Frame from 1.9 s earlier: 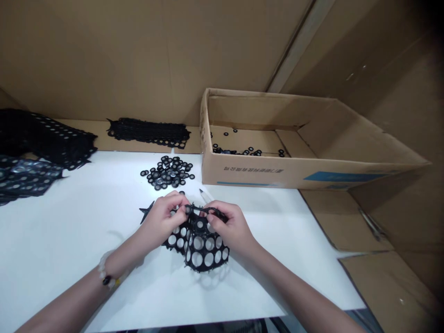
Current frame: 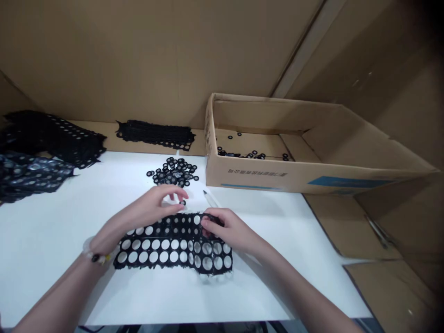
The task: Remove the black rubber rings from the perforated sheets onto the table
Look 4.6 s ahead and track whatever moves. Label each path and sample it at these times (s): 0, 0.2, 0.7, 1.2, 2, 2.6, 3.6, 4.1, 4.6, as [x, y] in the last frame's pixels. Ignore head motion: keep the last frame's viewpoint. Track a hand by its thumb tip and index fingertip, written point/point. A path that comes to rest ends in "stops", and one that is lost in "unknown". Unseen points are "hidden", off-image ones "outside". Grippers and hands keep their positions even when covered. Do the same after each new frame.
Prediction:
black perforated rubber sheet: [177, 242] [183, 242] [193, 242] [192, 235] [192, 232] [196, 231] [193, 240] [199, 243] [198, 248]
left hand: [184, 207]/[187, 202] [200, 225]/[205, 212] [205, 227]/[193, 228] [196, 211]/[191, 223] [164, 177]/[168, 163] [177, 186]/[181, 177] [200, 219]/[199, 221] [201, 225]/[196, 225] [197, 228]/[195, 230]
right hand: [202, 221]/[205, 233] [203, 218]/[208, 228] [203, 221]/[208, 225] [207, 220]/[210, 222] [209, 225]/[210, 224] [209, 225]/[208, 224] [210, 223]/[207, 224] [209, 226]/[205, 226] [206, 232]/[205, 235]

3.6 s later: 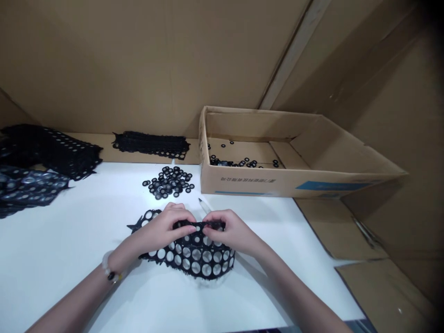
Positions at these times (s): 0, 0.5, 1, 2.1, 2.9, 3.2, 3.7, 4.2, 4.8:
black perforated rubber sheet: [189, 249] [194, 251] [194, 256] [190, 248] [191, 248] [192, 246] [208, 232] [206, 237] [187, 255]
small black rubber ring: hidden hidden hidden hidden hidden [188, 220] [161, 190] hidden hidden
left hand: [195, 227]/[194, 230] [196, 233]/[191, 234] [193, 236]/[191, 239] [185, 221]/[187, 228] [191, 218]/[184, 233] [187, 214]/[181, 228] [160, 188]/[157, 200] [172, 180]/[169, 176] [183, 236]/[167, 234]
right hand: [205, 231]/[202, 232] [204, 234]/[200, 234] [202, 240]/[200, 243] [206, 235]/[208, 232] [207, 234]/[207, 231] [209, 232]/[212, 231] [223, 219]/[228, 217] [214, 229]/[216, 224] [201, 242]/[205, 241]

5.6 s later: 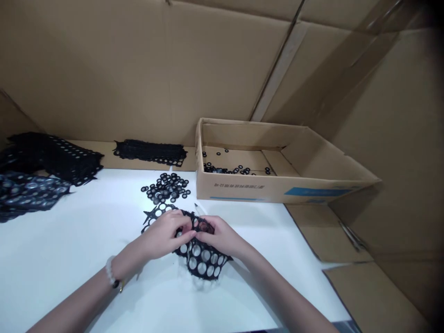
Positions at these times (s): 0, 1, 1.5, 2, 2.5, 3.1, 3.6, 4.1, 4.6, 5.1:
black perforated rubber sheet: [194, 248] [188, 244] [191, 252] [196, 256] [197, 258] [200, 247] [202, 248] [188, 249] [195, 253] [198, 250]
left hand: [194, 233]/[186, 238] [157, 190]/[160, 183] [191, 225]/[194, 228] [189, 228]/[191, 217] [190, 229]/[186, 239] [147, 187]/[148, 194] [179, 209]/[191, 199] [186, 220]/[185, 217] [193, 234]/[185, 240] [157, 194]/[154, 205]
right hand: [195, 236]/[197, 236] [200, 238]/[198, 234] [206, 237]/[205, 235] [197, 235]/[198, 240] [198, 237]/[198, 242] [206, 230]/[211, 233] [208, 234]/[208, 237] [199, 241]/[206, 241] [196, 238]/[195, 237] [206, 243]/[208, 232]

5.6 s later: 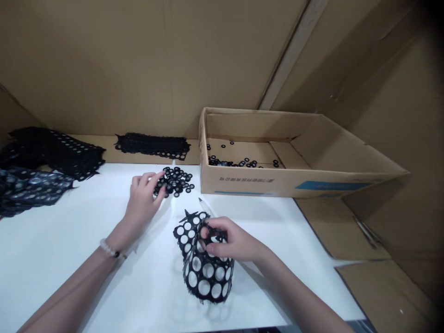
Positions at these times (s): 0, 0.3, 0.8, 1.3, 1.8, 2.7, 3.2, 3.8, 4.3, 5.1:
black perforated rubber sheet: [203, 259] [203, 265] [197, 245] [203, 250] [204, 252] [202, 254] [197, 254] [198, 260] [196, 255] [198, 243]
small black rubber ring: hidden hidden hidden hidden hidden hidden [188, 221] [163, 185] hidden hidden
left hand: [165, 188]/[167, 174] [197, 227]/[197, 231] [192, 222]/[187, 226] [189, 223]/[189, 225] [194, 228]/[190, 230] [197, 228]/[189, 229] [190, 214]/[184, 233] [163, 185]/[162, 185] [192, 223]/[186, 225] [186, 211]/[184, 208]
right hand: [207, 249]/[208, 244] [213, 250]/[213, 244] [208, 231]/[208, 236] [205, 228]/[207, 233] [203, 231]/[202, 236] [205, 235]/[204, 237] [206, 235]/[207, 235] [206, 239]/[203, 238] [212, 228]/[211, 229] [203, 231]/[210, 235]

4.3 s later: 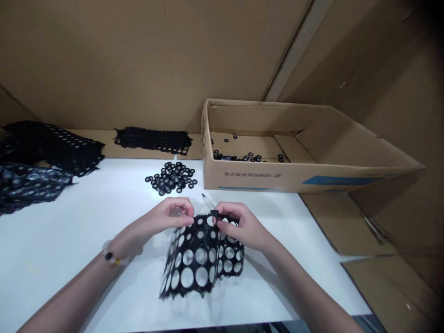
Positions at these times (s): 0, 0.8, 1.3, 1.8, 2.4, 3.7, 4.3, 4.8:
black perforated rubber sheet: [201, 253] [203, 240] [208, 244] [207, 241] [206, 240] [209, 249] [208, 247] [204, 249]
left hand: [196, 220]/[190, 221] [190, 207]/[188, 204] [195, 230]/[195, 234] [194, 230]/[197, 233] [199, 228]/[195, 230] [195, 223]/[197, 232] [162, 182]/[164, 185] [198, 214]/[207, 216]
right hand: [217, 225]/[216, 226] [208, 228]/[215, 232] [204, 231]/[212, 232] [204, 230]/[213, 233] [207, 228]/[213, 230] [207, 230]/[214, 229] [212, 227]/[212, 222] [209, 233]/[210, 231]

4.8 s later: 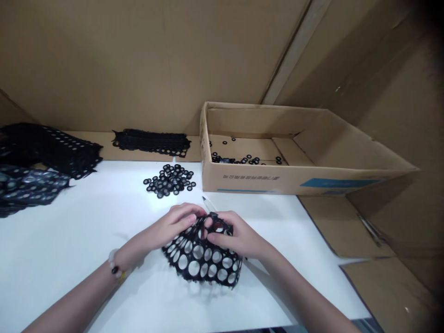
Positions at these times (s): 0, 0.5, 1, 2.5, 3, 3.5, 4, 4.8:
black perforated rubber sheet: [203, 253] [202, 248] [208, 248] [212, 264] [206, 256] [208, 248] [202, 252] [210, 251]
left hand: [196, 217]/[205, 219] [199, 224]/[196, 226] [200, 227]/[195, 227] [202, 229]/[206, 230] [197, 223]/[196, 216] [164, 190]/[163, 203] [187, 205]/[191, 189] [195, 225]/[192, 225]
right hand: [208, 236]/[208, 234] [207, 229]/[203, 231] [212, 232]/[213, 232] [210, 235]/[216, 239] [207, 233]/[213, 238] [214, 230]/[218, 231] [207, 237]/[208, 240] [205, 234]/[212, 235]

